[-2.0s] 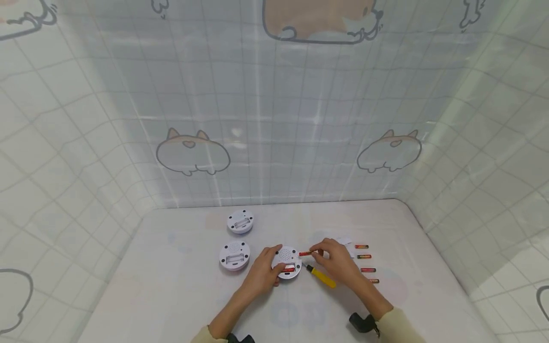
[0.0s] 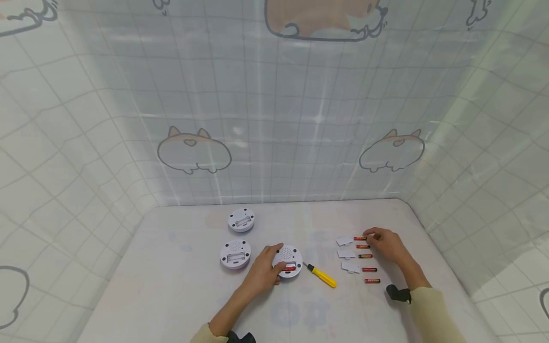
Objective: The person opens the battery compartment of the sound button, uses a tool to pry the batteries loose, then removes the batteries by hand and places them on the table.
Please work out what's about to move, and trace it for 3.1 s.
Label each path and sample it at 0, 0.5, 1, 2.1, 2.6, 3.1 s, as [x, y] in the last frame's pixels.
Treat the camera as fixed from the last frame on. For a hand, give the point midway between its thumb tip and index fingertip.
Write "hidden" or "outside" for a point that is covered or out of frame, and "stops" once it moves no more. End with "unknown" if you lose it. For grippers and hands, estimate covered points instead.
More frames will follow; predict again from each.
red and black battery: [289, 269] [289, 269] [290, 269] [310, 253] [344, 234] [359, 232]
right hand: [360, 239] [333, 241] [288, 273] [306, 256] [341, 237] [356, 235]

